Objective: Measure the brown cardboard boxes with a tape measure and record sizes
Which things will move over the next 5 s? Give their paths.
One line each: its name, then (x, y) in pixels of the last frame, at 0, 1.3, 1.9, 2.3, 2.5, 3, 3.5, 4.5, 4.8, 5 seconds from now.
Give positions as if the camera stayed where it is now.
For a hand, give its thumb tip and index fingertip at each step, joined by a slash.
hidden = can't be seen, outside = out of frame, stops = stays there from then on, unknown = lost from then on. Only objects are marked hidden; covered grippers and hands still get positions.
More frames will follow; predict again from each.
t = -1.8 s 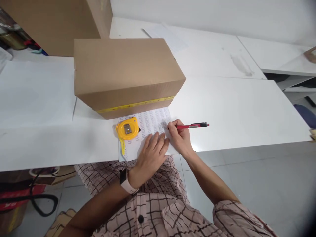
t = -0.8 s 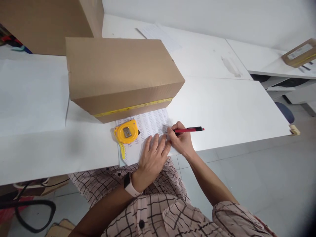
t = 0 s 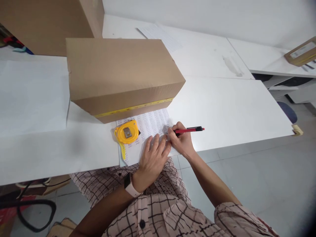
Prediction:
yellow tape measure: (127, 132) (127, 132) (127, 132) (127, 132) (127, 132) (127, 132) (127, 132) (117, 120) outside outside
red and black pen: (187, 130) (187, 129) (188, 129) (188, 128) (190, 128) (188, 129) (183, 134) (167, 139) stops
left hand: (168, 154)/(170, 141) (169, 155)/(169, 141) (167, 154)/(170, 141) (168, 154)/(170, 141) (168, 154)/(170, 140) (169, 154)/(170, 141) (168, 157)/(170, 146) (125, 129)/(118, 101) outside outside
right hand: (168, 128)/(173, 134) (169, 128)/(174, 133) (170, 127)/(175, 133) (171, 127)/(175, 133) (172, 127)/(176, 133) (171, 128)/(176, 133) (174, 126)/(173, 124) (178, 94)/(176, 104) (185, 27)/(190, 44) (170, 40)/(177, 53)

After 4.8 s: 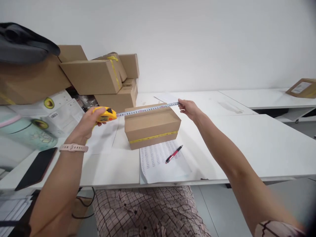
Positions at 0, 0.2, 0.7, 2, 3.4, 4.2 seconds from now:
yellow tape measure: (106, 115) (97, 121) (108, 121) (165, 163) (123, 119) (158, 164)
brown cardboard box with yellow tape: (152, 126) (152, 126) (152, 126) (152, 126) (152, 116) (149, 111)
left hand: (106, 108)/(107, 111) (98, 113)/(98, 118) (108, 113)/(109, 117) (164, 153)/(165, 146) (126, 112)/(122, 113) (161, 160)/(157, 153)
right hand: (176, 99)/(180, 104) (171, 103)/(176, 108) (167, 108)/(170, 109) (149, 100)/(152, 103) (161, 95)/(166, 105) (152, 88)/(159, 99)

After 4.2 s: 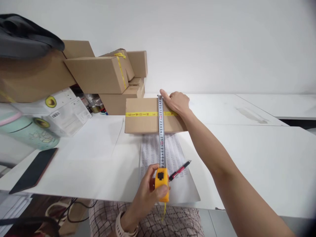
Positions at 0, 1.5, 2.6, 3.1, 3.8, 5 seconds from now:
yellow tape measure: (162, 184) (157, 191) (163, 199) (151, 177) (149, 173) (149, 173)
red and black pen: (180, 170) (180, 170) (180, 170) (190, 178) (217, 182) (208, 176)
brown cardboard box with yellow tape: (155, 116) (154, 136) (153, 134) stops
left hand: (168, 184)/(162, 169) (161, 203)/(156, 176) (168, 219)/(157, 174) (157, 185)/(151, 164) (194, 211)/(196, 187) (195, 205)/(194, 185)
right hand: (161, 90)/(168, 103) (172, 135)/(173, 133) (180, 176)/(178, 184) (182, 174)/(188, 177) (213, 168)/(207, 176) (189, 168)/(197, 177)

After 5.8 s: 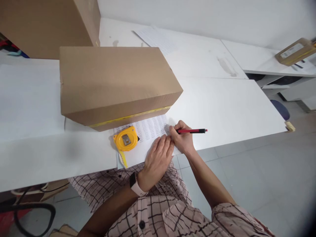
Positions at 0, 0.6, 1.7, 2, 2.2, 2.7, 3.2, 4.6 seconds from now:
red and black pen: (189, 132) (190, 131) (191, 130) (191, 130) (191, 130) (191, 130) (191, 130) (162, 139)
right hand: (170, 127)/(176, 133) (171, 127)/(177, 133) (173, 127)/(178, 132) (172, 127)/(178, 132) (172, 126)/(178, 132) (172, 126)/(178, 132) (172, 126)/(178, 132) (171, 128)/(163, 125)

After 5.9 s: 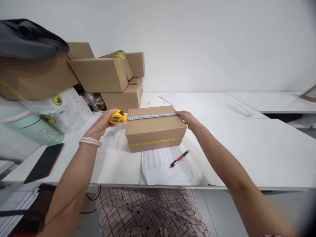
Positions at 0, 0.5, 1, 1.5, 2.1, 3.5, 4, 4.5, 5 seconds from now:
yellow tape measure: (117, 118) (114, 118) (158, 180) (168, 170) (124, 159) (160, 155) (168, 159) (160, 177) (160, 181)
brown cardboard box with yellow tape: (155, 128) (155, 128) (155, 128) (155, 128) (155, 128) (152, 110) (151, 110) (151, 113) (154, 127)
left hand: (119, 110)/(120, 114) (114, 110)/(117, 116) (160, 178)/(163, 163) (168, 162)/(167, 149) (129, 159)/(120, 146) (164, 153)/(159, 144) (173, 158)/(165, 146) (165, 181)/(157, 161) (165, 191)/(160, 167)
right hand: (175, 113)/(177, 115) (175, 113)/(179, 118) (156, 99)/(158, 104) (168, 108)/(162, 113) (188, 96)/(180, 104) (157, 87)/(163, 100) (156, 91)/(163, 98) (158, 88)/(163, 97) (168, 130)/(172, 125)

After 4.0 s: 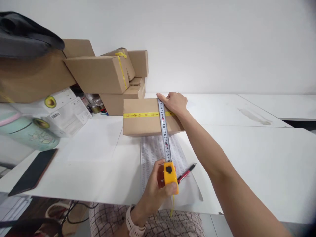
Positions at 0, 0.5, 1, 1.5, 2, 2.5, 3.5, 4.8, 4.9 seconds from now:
yellow tape measure: (170, 178) (159, 201) (159, 204) (161, 210) (164, 206) (142, 133) (185, 118) stops
red and black pen: (186, 174) (186, 174) (186, 174) (186, 174) (186, 174) (189, 176) (225, 176) (241, 185) (242, 185)
brown cardboard box with yellow tape: (152, 117) (151, 119) (154, 139) (156, 140) (156, 140) (156, 140) (199, 129) (196, 129) (196, 129)
left hand: (177, 182)/(167, 162) (165, 213)/(156, 178) (164, 223)/(160, 186) (164, 231)/(163, 189) (168, 229)/(157, 176) (152, 152)/(142, 127) (187, 128)/(190, 113) (179, 185)/(182, 195) (179, 185)/(181, 194)
right hand: (158, 94)/(166, 102) (160, 91)/(166, 101) (171, 143)/(175, 136) (196, 111)/(192, 115) (174, 182)/(173, 178) (183, 171)/(189, 177) (223, 173)/(222, 172) (234, 185)/(234, 183) (233, 183)/(235, 182)

